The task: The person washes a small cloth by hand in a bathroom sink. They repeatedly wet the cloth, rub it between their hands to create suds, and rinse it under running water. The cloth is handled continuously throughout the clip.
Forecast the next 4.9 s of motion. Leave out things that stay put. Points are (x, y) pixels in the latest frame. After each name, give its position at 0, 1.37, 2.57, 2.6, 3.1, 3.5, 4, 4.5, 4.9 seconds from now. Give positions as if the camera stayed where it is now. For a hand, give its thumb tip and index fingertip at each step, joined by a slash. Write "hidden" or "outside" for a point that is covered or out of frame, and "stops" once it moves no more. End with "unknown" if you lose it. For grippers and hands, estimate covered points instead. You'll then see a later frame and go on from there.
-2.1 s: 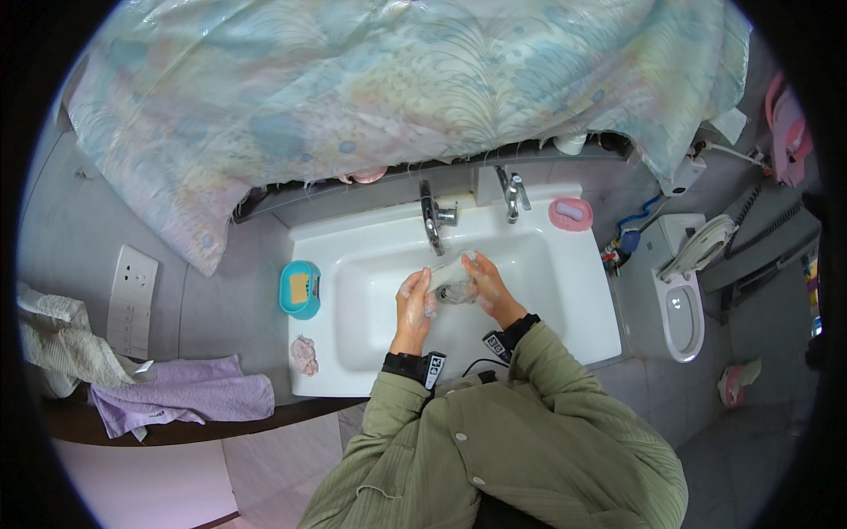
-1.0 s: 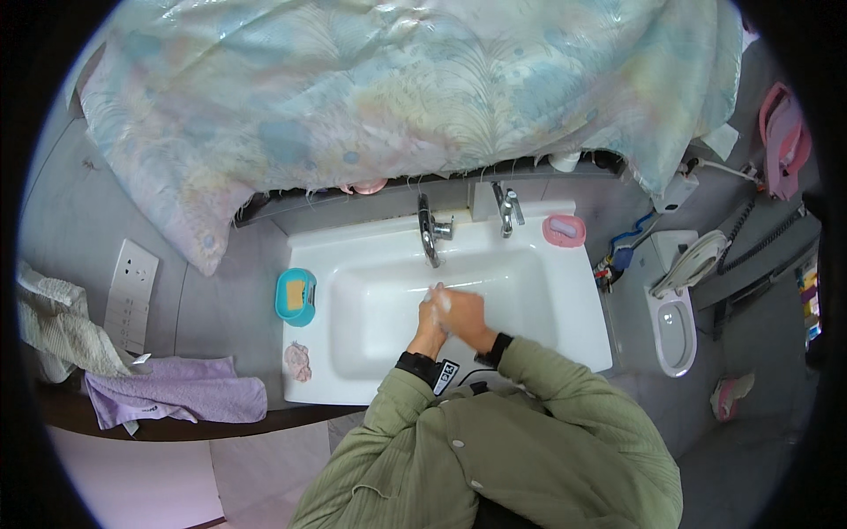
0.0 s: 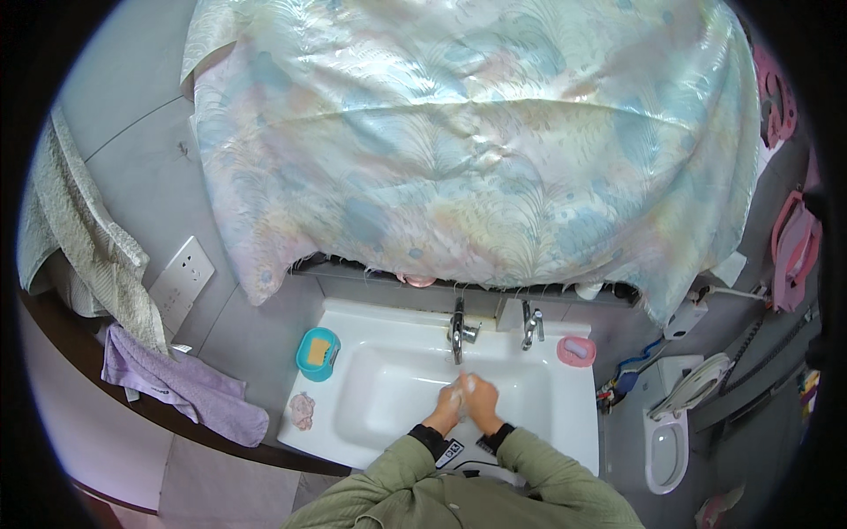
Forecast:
small pale grey cloth: (463, 393) (471, 396) (484, 376) (485, 375) (463, 393) (457, 391) (468, 390) stops
left hand: (460, 375)/(467, 385) (467, 378)/(477, 386) (459, 377)/(466, 375) (458, 377)/(464, 376) (465, 377)/(479, 385) (461, 372)/(476, 381) (465, 376)/(472, 387) (446, 396)/(451, 390) (460, 382)/(464, 390)
right hand: (460, 376)/(464, 388) (467, 379)/(469, 388) (509, 354)/(502, 372) (510, 354)/(502, 371) (466, 373)/(473, 384) (454, 374)/(464, 385) (473, 362)/(478, 377) (504, 347)/(489, 357) (502, 367)/(490, 383)

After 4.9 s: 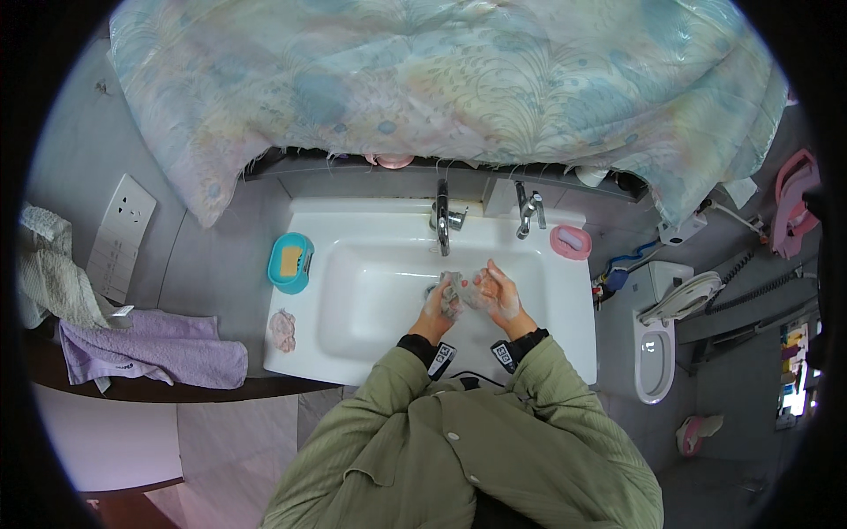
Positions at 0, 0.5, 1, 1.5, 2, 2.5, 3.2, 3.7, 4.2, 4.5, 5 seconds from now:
small pale grey cloth: (459, 290) (470, 283) (442, 292) (461, 301) (439, 291) (449, 291) (451, 291) (447, 288) (430, 288) (432, 279) (440, 285)
left hand: (448, 275)/(454, 285) (452, 279)/(454, 292) (448, 274)/(460, 283) (454, 278)/(464, 287) (447, 275)/(455, 278) (449, 280)/(454, 282) (447, 278)/(454, 288) (440, 272)/(451, 276) (440, 270)/(437, 275) (441, 269)/(451, 279) (452, 278)/(451, 280)
right hand: (495, 259)/(482, 277) (494, 265)/(491, 266) (447, 269)/(458, 278) (455, 271)/(455, 280) (438, 272)/(442, 274) (437, 272)/(440, 282) (448, 266)/(440, 272) (453, 263)/(437, 269) (442, 275)/(432, 267) (447, 269)/(434, 266) (450, 268)/(436, 269)

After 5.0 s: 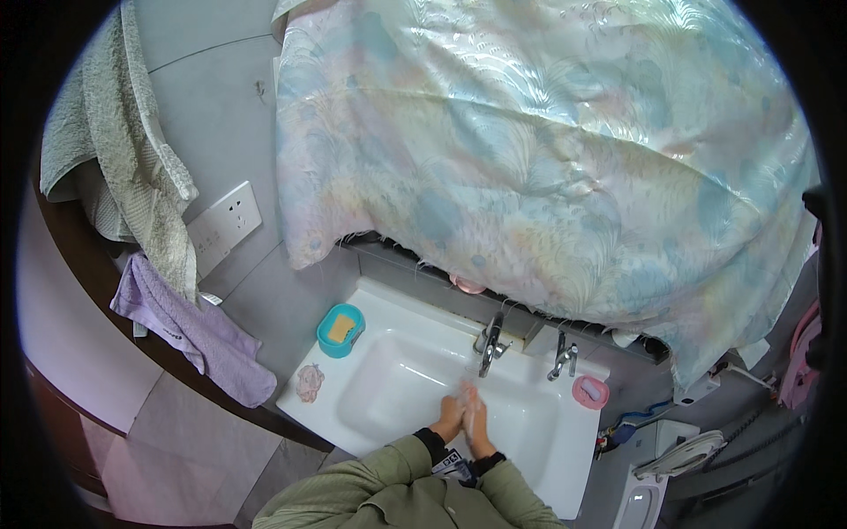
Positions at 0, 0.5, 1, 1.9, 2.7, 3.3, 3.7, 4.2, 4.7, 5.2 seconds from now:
small pale grey cloth: (464, 399) (478, 408) (473, 411) (466, 408) (474, 414) (467, 415) (474, 411) (467, 405) (482, 404) (496, 396)
right hand: (480, 387)/(466, 385) (476, 388)/(469, 381) (484, 388)/(471, 392) (473, 391)/(473, 401) (485, 386)/(480, 399) (478, 388)/(477, 394) (479, 382)/(478, 387) (472, 394)/(472, 386) (496, 386)/(491, 405) (526, 378)/(516, 384)

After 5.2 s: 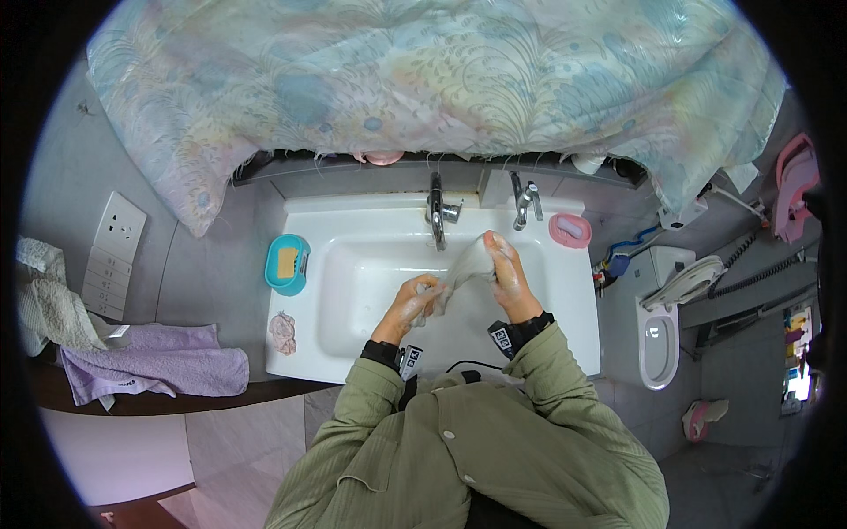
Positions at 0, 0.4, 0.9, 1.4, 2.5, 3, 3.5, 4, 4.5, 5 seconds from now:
small pale grey cloth: (466, 267) (452, 285) (453, 277) (443, 286) (459, 297) (448, 288) (460, 292) (446, 285) (460, 295) (446, 284)
left hand: (443, 286)/(442, 288) (436, 271)/(440, 275) (443, 279)/(446, 282) (444, 274)/(453, 277) (451, 275)/(460, 283) (453, 275)/(464, 283) (454, 272)/(463, 278) (451, 270)/(458, 275) stops
right hand: (491, 237)/(482, 246) (478, 264)/(466, 270) (474, 258)/(470, 263) (439, 272)/(450, 281) (450, 260)/(456, 274) (441, 269)/(451, 275) (448, 264)/(457, 275) (444, 266)/(451, 274) (449, 262)/(454, 273) (440, 270)/(448, 276)

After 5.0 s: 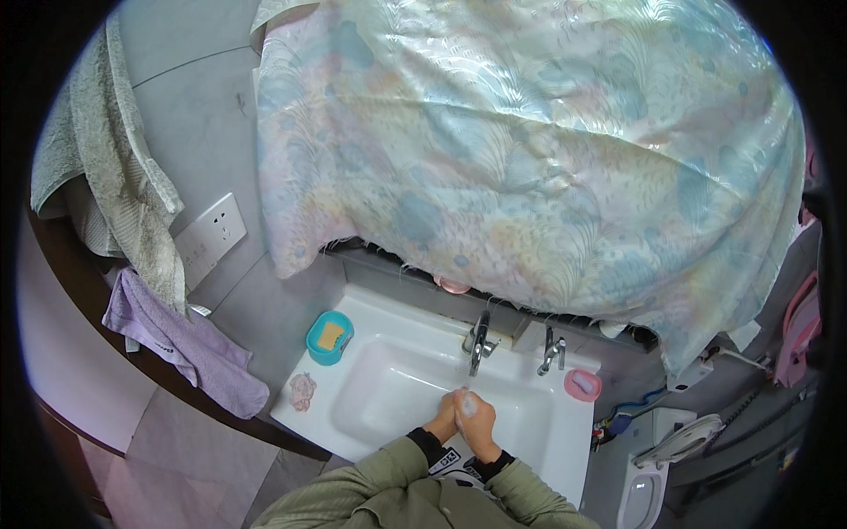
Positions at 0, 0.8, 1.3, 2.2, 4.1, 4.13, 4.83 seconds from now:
small pale grey cloth: (464, 405) (479, 395) (478, 394) (457, 419) stops
left hand: (472, 393)/(474, 400) (464, 378)/(462, 384) (466, 390)/(465, 387) (461, 396)/(463, 408) (458, 400)/(464, 406) (457, 400)/(463, 407) (464, 401)/(464, 409)
right hand: (465, 390)/(469, 399) (499, 382)/(488, 400) (492, 393)/(482, 395) (459, 395)/(462, 400) (458, 395)/(461, 407) stops

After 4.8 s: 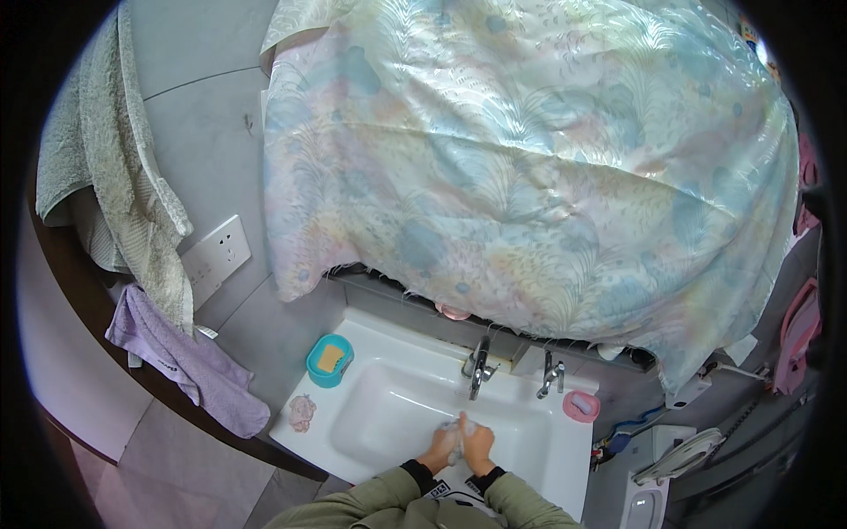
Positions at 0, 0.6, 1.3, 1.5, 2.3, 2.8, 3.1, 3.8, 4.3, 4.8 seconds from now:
small pale grey cloth: (458, 440) (460, 440) (465, 440) (460, 429) (468, 441) (462, 434) (471, 436) (488, 415) (458, 431) (472, 441)
left hand: (463, 424)/(464, 432) (459, 418)/(464, 429) (465, 424)/(470, 428) (463, 421)/(470, 426) (467, 424)/(470, 433) (467, 423)/(474, 429) (468, 416)/(473, 430) (467, 413)/(467, 412) (467, 411)/(471, 420) (470, 420)/(475, 432)
right hand: (454, 423)/(458, 432) (458, 420)/(462, 428) (467, 415)/(466, 427) (466, 415)/(465, 428) (467, 416)/(466, 428) (466, 417)/(468, 428) (482, 404)/(486, 421) (503, 410)/(492, 414) (459, 424)/(469, 436) (474, 416)/(475, 425)

